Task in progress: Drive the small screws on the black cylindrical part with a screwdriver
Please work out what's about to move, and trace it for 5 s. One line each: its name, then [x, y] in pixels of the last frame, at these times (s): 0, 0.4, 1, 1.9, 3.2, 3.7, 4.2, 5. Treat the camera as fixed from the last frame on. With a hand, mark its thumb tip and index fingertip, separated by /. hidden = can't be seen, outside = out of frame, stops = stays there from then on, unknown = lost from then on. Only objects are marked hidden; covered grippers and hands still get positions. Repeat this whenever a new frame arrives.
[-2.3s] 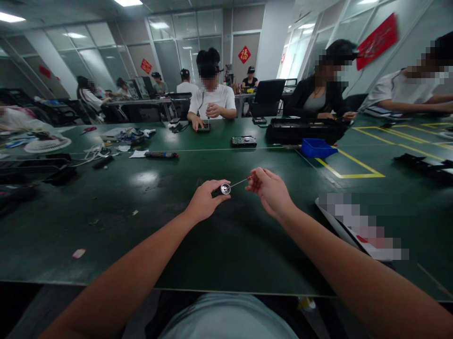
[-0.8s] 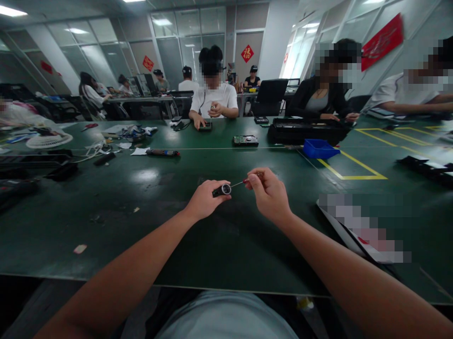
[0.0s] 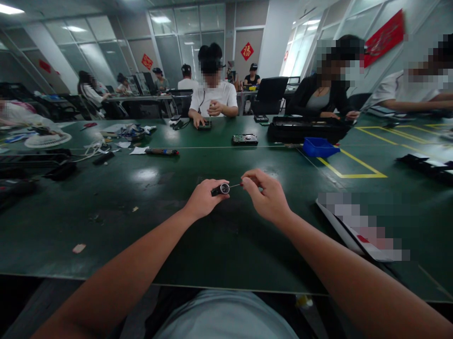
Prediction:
right hand: [245, 179]/[242, 183] [250, 179]/[241, 177] [251, 170]/[246, 176] [254, 169]/[250, 176] [246, 175]/[236, 180] [248, 178]/[243, 184] [249, 176]/[246, 181] [247, 174]/[244, 178]

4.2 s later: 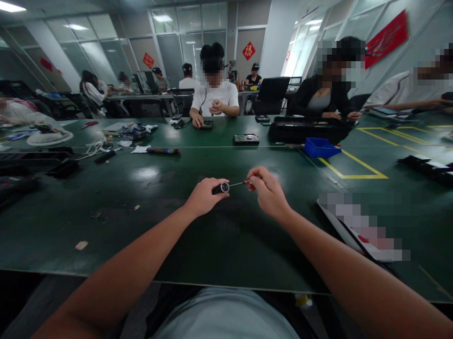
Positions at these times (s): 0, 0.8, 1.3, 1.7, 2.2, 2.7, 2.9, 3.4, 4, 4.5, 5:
right hand: [251, 176]/[248, 181] [249, 174]/[246, 177] [259, 165]/[255, 173] [255, 170]/[252, 175] [249, 174]/[246, 178] [251, 174]/[247, 177] [245, 175]/[246, 181] [249, 174]/[245, 178] [253, 169]/[249, 174] [255, 167]/[252, 173] [249, 173]/[247, 175]

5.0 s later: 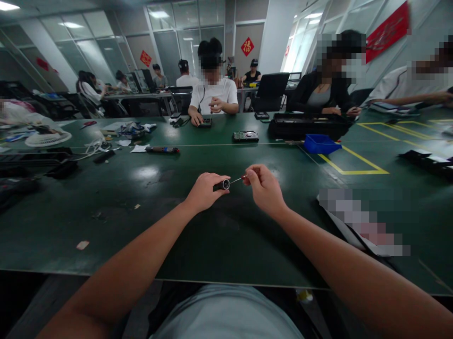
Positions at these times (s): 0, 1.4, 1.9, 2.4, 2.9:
black cylindrical part with silver rim: [222, 186] [219, 183] [216, 188] [220, 201] [218, 194]
left hand: [227, 191]/[231, 178] [225, 189]/[226, 178] [226, 190]/[225, 188] [225, 207]/[227, 202] [226, 201]/[228, 196]

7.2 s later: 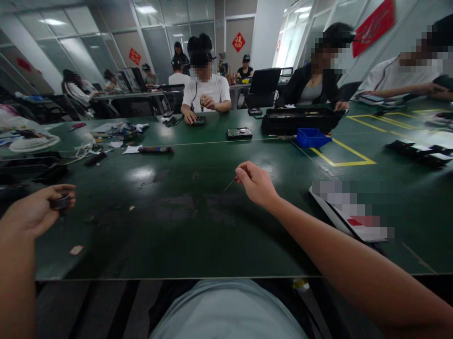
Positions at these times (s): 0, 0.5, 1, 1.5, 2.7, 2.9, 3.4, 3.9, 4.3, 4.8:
small red-handled screwdriver: [235, 179] [237, 176] [241, 179] [240, 172] [238, 173] [240, 171] [240, 171] [235, 175] stops
black cylindrical part with silver rim: hidden [177, 181] [222, 187] [216, 181] stops
right hand: [238, 169]/[236, 174] [241, 167]/[239, 171] [242, 164]/[244, 173] [250, 160]/[246, 163] [243, 163]/[245, 170] [246, 160]/[246, 168] [245, 160]/[246, 168] [239, 171]/[238, 171] [242, 168]/[235, 167] [243, 165]/[239, 167]

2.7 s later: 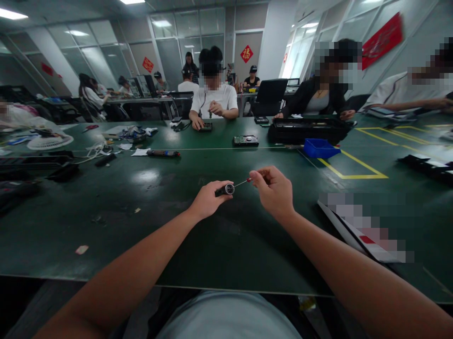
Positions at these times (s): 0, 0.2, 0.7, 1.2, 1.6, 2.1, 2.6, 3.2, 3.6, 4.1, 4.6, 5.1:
right hand: [252, 172]/[254, 178] [255, 168]/[255, 176] [254, 169]/[255, 176] [248, 180]/[247, 179] [252, 176]/[244, 174] [253, 174]/[248, 175] [260, 167]/[255, 173] [258, 170]/[253, 172] [245, 179]/[250, 184] [250, 176]/[245, 180] [249, 178]/[243, 176] [248, 179]/[243, 173]

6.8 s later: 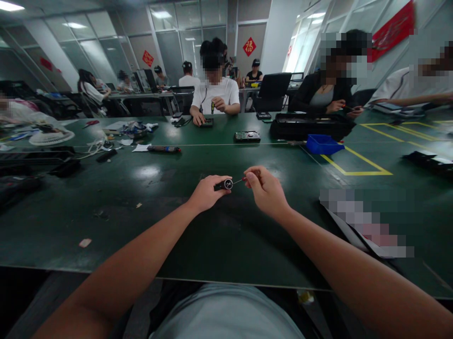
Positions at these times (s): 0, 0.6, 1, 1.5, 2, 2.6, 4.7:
black cylindrical part with silver rim: [224, 185] [224, 185] [222, 186] [218, 177] [220, 189] [221, 190] hidden
small round metal insert: hidden hidden hidden [226, 201] [226, 201] [225, 192] hidden
left hand: [230, 191]/[232, 178] [229, 191]/[231, 180] [227, 192]/[231, 181] [226, 181]/[226, 174] [229, 192]/[229, 189] [226, 196]/[227, 191] unknown

